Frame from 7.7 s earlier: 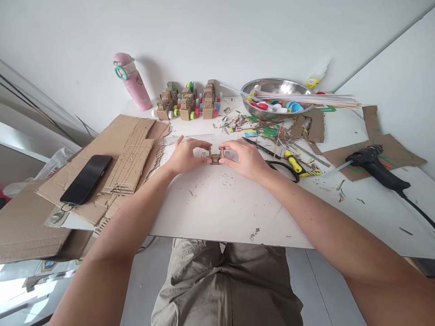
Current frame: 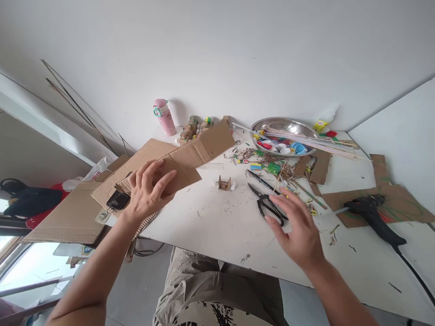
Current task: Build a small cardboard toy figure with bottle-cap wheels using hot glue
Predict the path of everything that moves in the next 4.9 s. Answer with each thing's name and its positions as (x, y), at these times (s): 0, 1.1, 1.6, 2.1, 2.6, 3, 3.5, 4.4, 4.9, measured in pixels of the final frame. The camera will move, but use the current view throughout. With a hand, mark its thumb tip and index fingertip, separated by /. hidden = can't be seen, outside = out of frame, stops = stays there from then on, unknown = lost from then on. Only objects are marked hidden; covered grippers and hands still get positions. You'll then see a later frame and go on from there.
long cardboard strip with printed back: (187, 163) (204, 187) (284, 76) (266, 102) (264, 132) (261, 120) (243, 100) (239, 119) (236, 121)
right hand: (268, 212)/(267, 191) (253, 162)/(238, 167) (237, 148)/(242, 148) (242, 152)/(241, 153) (268, 144)/(264, 162) (267, 145)/(253, 168) (235, 161)/(237, 161) (229, 169)/(237, 174) (228, 172)/(236, 177)

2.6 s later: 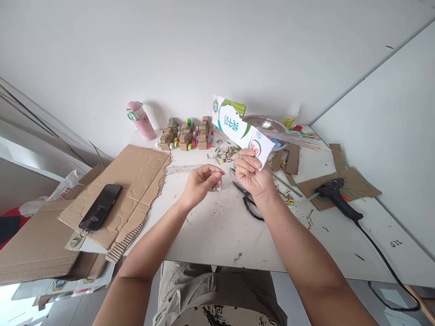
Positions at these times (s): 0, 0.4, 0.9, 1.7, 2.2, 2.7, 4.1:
long cardboard strip with printed back: (241, 131) (238, 120) (219, 100) (217, 120) (215, 122) stops
left hand: (223, 171)/(220, 176) (227, 172)/(227, 186) (212, 170)/(212, 163) (205, 169)/(207, 172) (204, 171)/(200, 177) (205, 172)/(200, 178) (208, 171)/(197, 179)
right hand: (246, 142)/(244, 160) (245, 144)/(235, 167) (217, 162)/(219, 161) (212, 169)/(221, 174) (212, 173)/(220, 177) (212, 173)/(218, 177) (228, 174)/(227, 169)

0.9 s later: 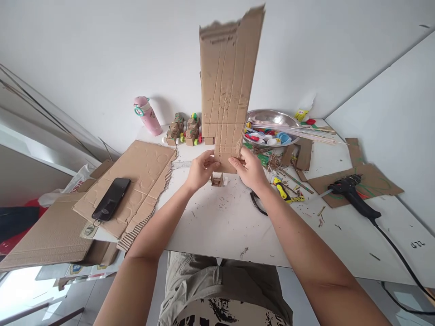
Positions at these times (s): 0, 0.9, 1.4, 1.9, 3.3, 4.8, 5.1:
long cardboard strip with printed back: (228, 92) (225, 113) (223, 115) (223, 116) (220, 115) (223, 112) (223, 112)
black pen: (250, 173) (250, 173) (250, 173) (250, 173) (250, 173) (239, 184) (239, 184)
left hand: (219, 165)/(219, 158) (212, 165)/(214, 167) (211, 167)/(207, 172) stops
right hand: (225, 156)/(227, 156) (219, 164)/(229, 169) (219, 168)/(227, 172) (219, 168)/(225, 173) (235, 169)/(235, 164) (230, 179)/(230, 191) (229, 178)/(229, 190)

